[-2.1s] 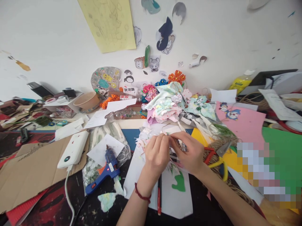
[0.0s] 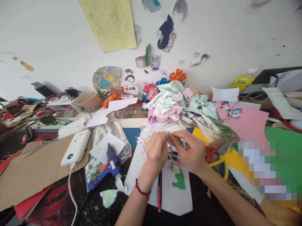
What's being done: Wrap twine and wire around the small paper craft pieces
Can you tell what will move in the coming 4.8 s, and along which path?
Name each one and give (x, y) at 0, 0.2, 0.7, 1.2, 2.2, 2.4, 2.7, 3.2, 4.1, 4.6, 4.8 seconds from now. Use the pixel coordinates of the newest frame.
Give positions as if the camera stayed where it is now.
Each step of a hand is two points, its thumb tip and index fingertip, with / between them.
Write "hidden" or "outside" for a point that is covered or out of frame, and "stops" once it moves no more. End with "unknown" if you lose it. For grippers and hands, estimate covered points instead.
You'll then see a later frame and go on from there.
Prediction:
left hand: (165, 136)/(170, 138) (165, 137)/(170, 139) (165, 136)/(167, 141) (166, 137)/(168, 145) (165, 138)/(168, 145) (165, 139)/(168, 147) (165, 139)/(166, 149) (165, 138)/(165, 149) (164, 139)/(166, 148) (165, 138)/(170, 140) (165, 139)/(170, 141)
right hand: (172, 137)/(170, 138) (173, 138)/(169, 138) (171, 134)/(171, 133) (174, 133)/(169, 133) (170, 134)/(169, 134) (170, 134)/(168, 134) (171, 134)/(168, 134) (173, 135)/(168, 135) (172, 134)/(170, 131) stops

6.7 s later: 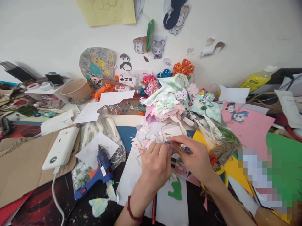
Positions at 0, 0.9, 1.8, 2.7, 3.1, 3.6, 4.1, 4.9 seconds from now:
left hand: (164, 148)/(167, 161) (166, 147)/(173, 151) (164, 147)/(167, 159) (167, 151)/(166, 164) (167, 148)/(168, 161) (165, 149)/(165, 163) stops
right hand: (172, 144)/(169, 142) (172, 143)/(172, 135) (176, 143)/(170, 144) (177, 148)/(170, 148) (176, 148)/(174, 149) (175, 145)/(173, 145) (175, 146)/(170, 145) (175, 148)/(169, 146)

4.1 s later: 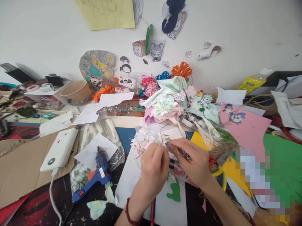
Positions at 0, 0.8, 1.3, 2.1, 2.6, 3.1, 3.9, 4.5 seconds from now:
right hand: (173, 147)/(168, 146) (174, 149)/(168, 147) (173, 144)/(167, 142) (167, 145)/(167, 139) (169, 145)/(167, 144) (169, 145)/(167, 145) (170, 145)/(168, 146) (170, 147)/(167, 148)

